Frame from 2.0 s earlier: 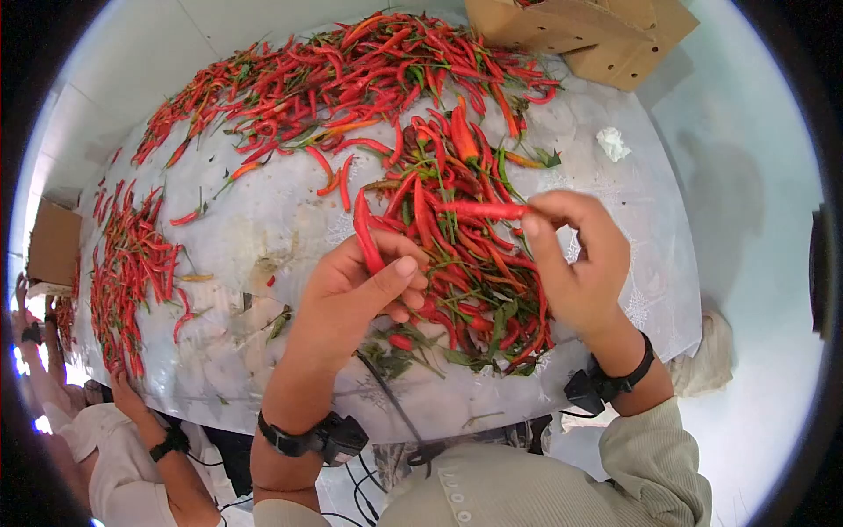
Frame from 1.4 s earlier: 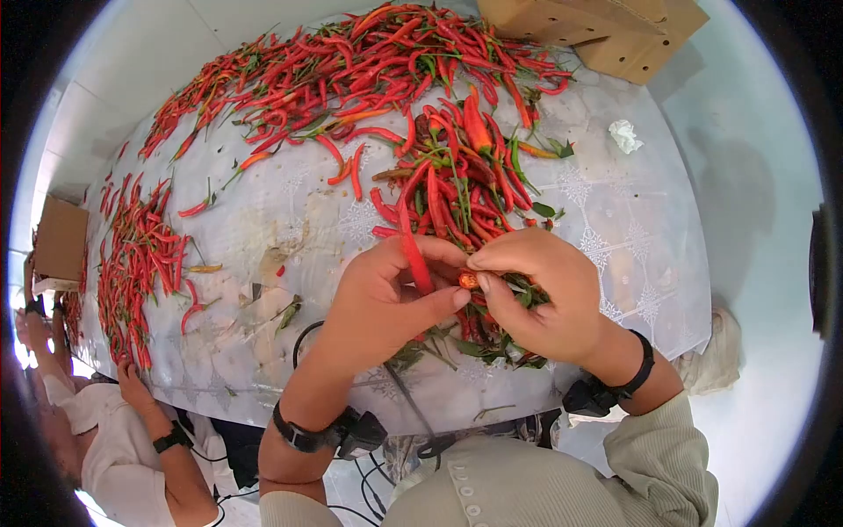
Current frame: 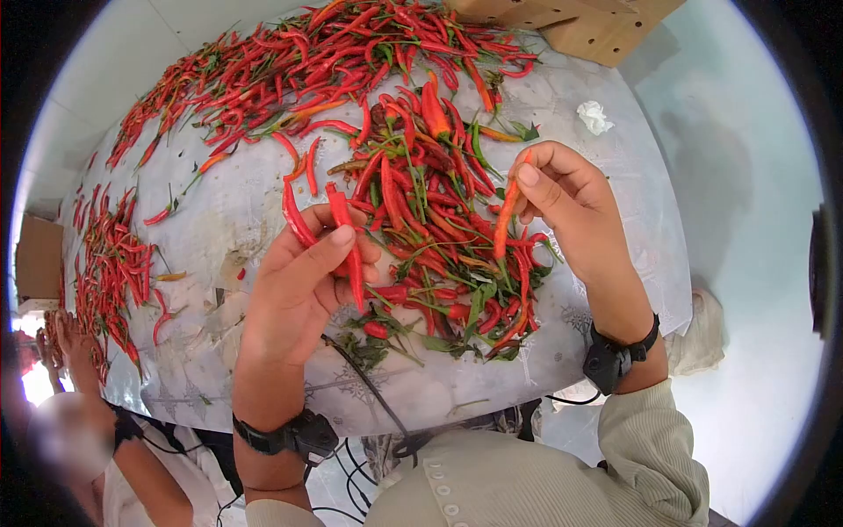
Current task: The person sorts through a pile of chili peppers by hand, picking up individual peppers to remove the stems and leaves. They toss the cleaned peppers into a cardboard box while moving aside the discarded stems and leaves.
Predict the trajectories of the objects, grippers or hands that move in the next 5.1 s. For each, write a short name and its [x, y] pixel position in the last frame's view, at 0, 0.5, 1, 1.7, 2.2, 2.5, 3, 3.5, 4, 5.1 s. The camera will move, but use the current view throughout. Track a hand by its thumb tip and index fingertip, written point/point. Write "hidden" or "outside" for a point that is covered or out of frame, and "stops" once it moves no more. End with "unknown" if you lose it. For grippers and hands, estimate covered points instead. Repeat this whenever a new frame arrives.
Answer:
curved red chili pepper: [300, 227] [313, 237] [280, 225] [259, 216] stops
straight red chili pepper: [349, 246] [361, 247] [322, 229] [293, 226] [296, 226] [291, 225] [290, 227] [288, 225] [290, 227] [295, 231]
slim orange chili pepper: [507, 211] [494, 240] hidden hidden hidden hidden hidden hidden hidden hidden
handful of chilies and leaves: hidden hidden hidden [397, 300] [397, 300] [388, 290] [399, 271] [374, 330] [377, 339] hidden
left hand: [338, 228]/[354, 213] [371, 250]/[373, 216] [332, 224]/[336, 206] [301, 210]/[307, 198] [301, 208]/[311, 202] [297, 207]/[306, 205] [293, 204]/[303, 207] [294, 204]/[299, 205] [294, 205]/[301, 201] [301, 209]/[309, 205]
right hand: [520, 168]/[512, 172] [478, 209]/[475, 206] [463, 254]/[469, 236] [423, 195]/[399, 182] [441, 181]/[425, 176] [398, 296]/[380, 280] [403, 291]/[393, 265] [388, 355]/[370, 328] [390, 352]/[376, 329] [542, 30]/outside

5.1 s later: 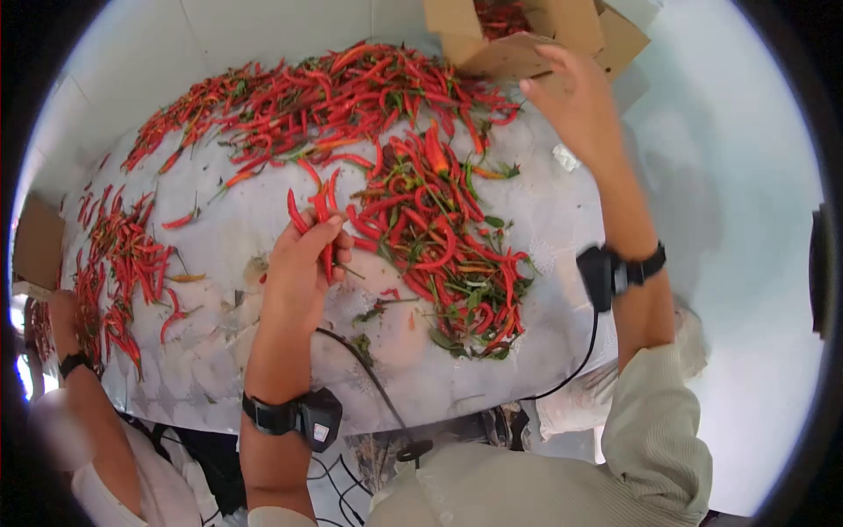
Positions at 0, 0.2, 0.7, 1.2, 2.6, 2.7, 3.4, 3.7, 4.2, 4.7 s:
curved red chili pepper: [298, 219] [312, 221] [315, 219] [319, 220] [315, 220] [315, 220] [312, 218] [311, 219] [306, 218] [313, 221]
straight red chili pepper: [325, 237] [338, 239] [343, 239] [347, 241] [341, 240] [341, 240] [340, 239] [337, 238] [334, 238] [342, 239]
small bunch of red chilies: hidden hidden hidden hidden [430, 305] [430, 305] [430, 315] [422, 315] [403, 303] [420, 285]
left hand: [333, 219]/[338, 217] [348, 221]/[352, 219] [352, 223]/[356, 222] [355, 225]/[360, 224] [350, 221]/[359, 223] [350, 221]/[359, 223] [348, 221]/[357, 221] [346, 220]/[354, 223] [342, 217]/[350, 219] [350, 225]/[355, 220]
right hand: [523, 87]/[544, 52] [477, 221]/[491, 209] [483, 280]/[485, 265] [458, 274]/[458, 257] [458, 312]/[443, 289] [458, 314]/[443, 290] [459, 318]/[448, 302] [451, 321]/[441, 301] [429, 317]/[421, 297] [448, 301]/[445, 281]

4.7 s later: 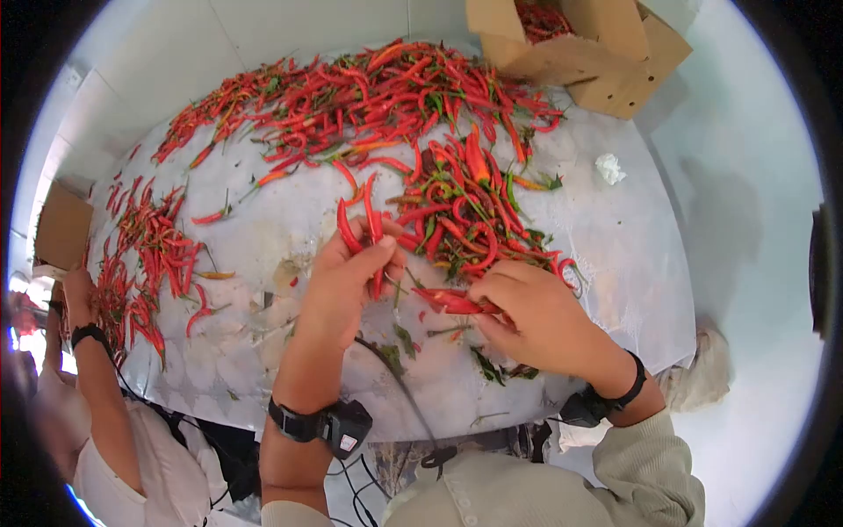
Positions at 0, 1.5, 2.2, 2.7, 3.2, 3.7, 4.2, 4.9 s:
curved red chili pepper: [346, 231] [413, 298] [438, 287] [449, 293] [465, 276] [757, 108] hidden hidden
straight red chili pepper: [377, 250] [467, 261] [460, 284] [465, 297] [487, 279] [777, 106] hidden hidden
left hand: [385, 237]/[391, 231] [439, 293]/[430, 234] [428, 295]/[429, 258] [452, 316]/[447, 283] [462, 304]/[453, 270] [421, 263]/[404, 228] [419, 255]/[403, 226] [423, 264]/[421, 249]
right hand: [483, 321]/[481, 300] [475, 271]/[478, 248] [455, 304]/[456, 271] [458, 300]/[463, 282] [481, 273]/[489, 260] unknown

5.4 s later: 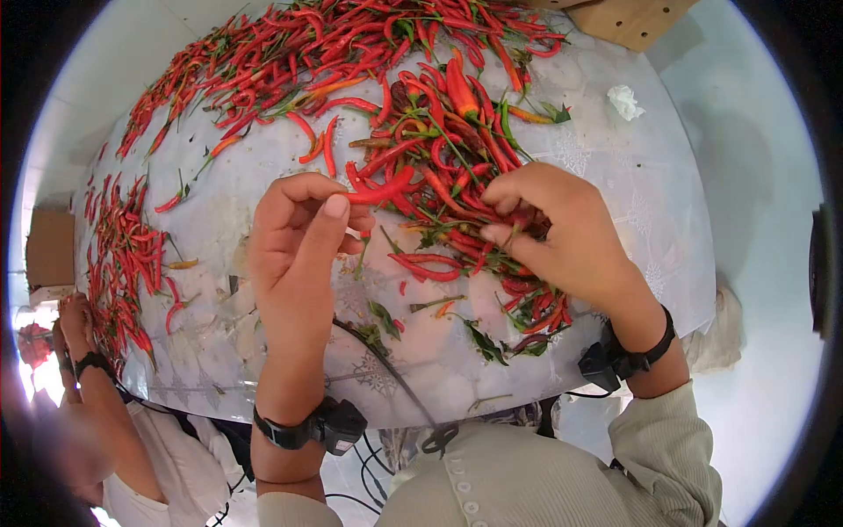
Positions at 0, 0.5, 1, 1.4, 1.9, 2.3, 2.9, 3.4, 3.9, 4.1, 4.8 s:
long red chili with green stem: [381, 192] [426, 235] [421, 245] [407, 245] [301, 187] hidden hidden hidden hidden hidden hidden
short red chili with green stem: hidden hidden hidden hidden hidden hidden hidden [506, 209] [435, 237] [434, 239] [406, 235]
left hand: [335, 197]/[337, 187] [349, 225]/[359, 203] [421, 274]/[402, 225] [428, 277]/[417, 227] [296, 191]/[302, 185] [143, 217]/[168, 180] [410, 290]/[409, 261] [428, 284]/[429, 258] [434, 265]/[430, 232] [430, 270]/[426, 232] [410, 255]/[409, 222]
right hand: [496, 236]/[502, 208] [497, 222]/[500, 179] [492, 243]/[497, 223] [494, 260]/[500, 241] [505, 206]/[514, 187] [490, 231]/[495, 212] [503, 272]/[501, 254] [552, 191]/[544, 179] [499, 253]/[495, 233] [484, 267]/[483, 252] [517, 291]/[521, 272]

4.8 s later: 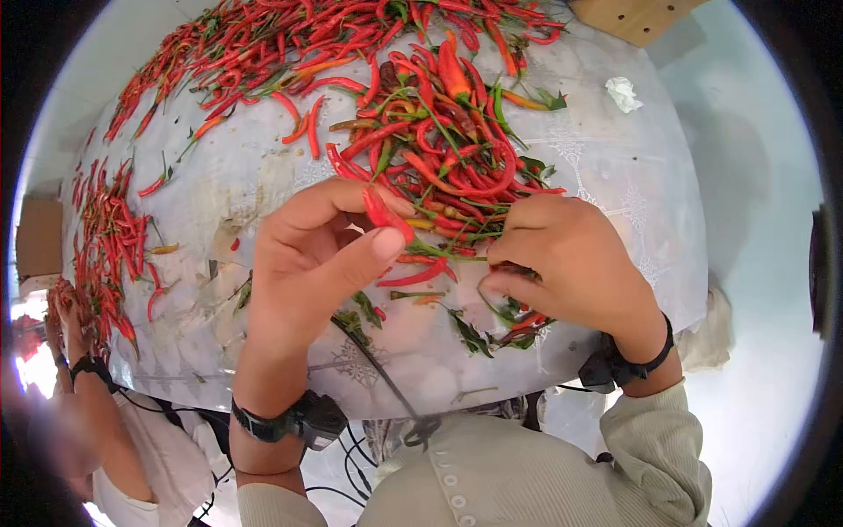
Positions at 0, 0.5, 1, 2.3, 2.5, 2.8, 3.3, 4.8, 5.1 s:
short red chili with green stem: [386, 217] [399, 228] [393, 233] hidden hidden hidden hidden hidden hidden
dark red chili pepper: hidden [487, 240] [440, 237] hidden hidden hidden hidden hidden hidden
plump orange-red chili pepper: [453, 71] [453, 71] [453, 71] [453, 71] [453, 71] [453, 71] [443, 101] hidden [144, 260]
left hand: [390, 239]/[390, 203] [401, 250]/[404, 213] [420, 252]/[414, 215] [395, 244]/[387, 220] [387, 233]/[380, 219] [404, 244]/[398, 226] [402, 235]/[413, 216] [125, 201]/[144, 183] [292, 175]/[304, 160]
right hand: [505, 281]/[511, 261] [503, 243]/[508, 231] [476, 255]/[480, 240] unknown

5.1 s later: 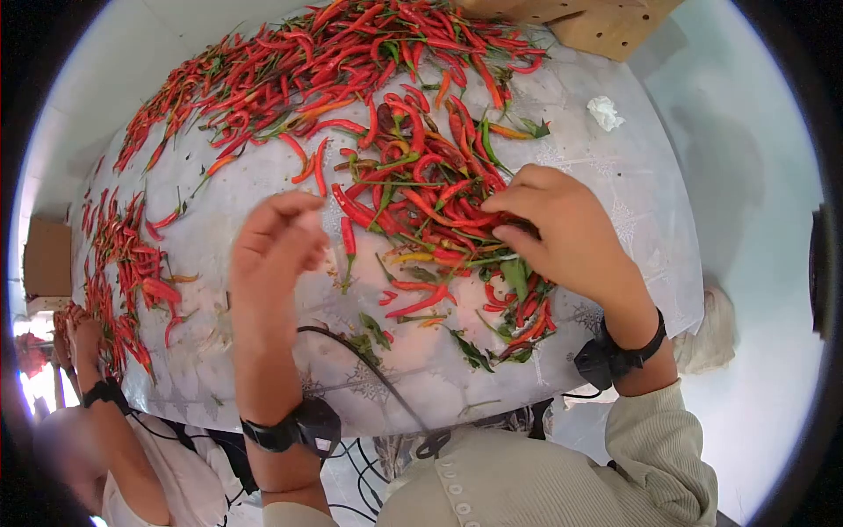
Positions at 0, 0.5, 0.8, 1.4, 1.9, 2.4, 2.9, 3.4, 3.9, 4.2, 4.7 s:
hooked red chili pepper: hidden [491, 266] [447, 302] stops
long orange-red chili pepper: [427, 208] [427, 208] [427, 208] [445, 190] [413, 241] [392, 270] [420, 281] [416, 263] hidden hidden hidden
small red chili with green stem: [348, 237] hidden hidden hidden hidden [402, 245] hidden hidden hidden hidden hidden
left hand: [305, 214]/[315, 201] [392, 254]/[388, 242] [391, 249]/[388, 235] [328, 232]/[216, 172] [414, 272]/[414, 243] [403, 266]/[401, 250] [409, 286]/[409, 261] [410, 281]/[407, 248] [337, 231]/[335, 194] [343, 233]/[339, 201] [355, 237]/[360, 216]
right hand: [505, 230]/[503, 216] [501, 242]/[501, 228] [484, 222]/[484, 202] [489, 221]/[497, 216] [462, 263]/[467, 245] [444, 300]/[439, 277] [445, 309]/[439, 279] [464, 286]/[454, 268] unknown

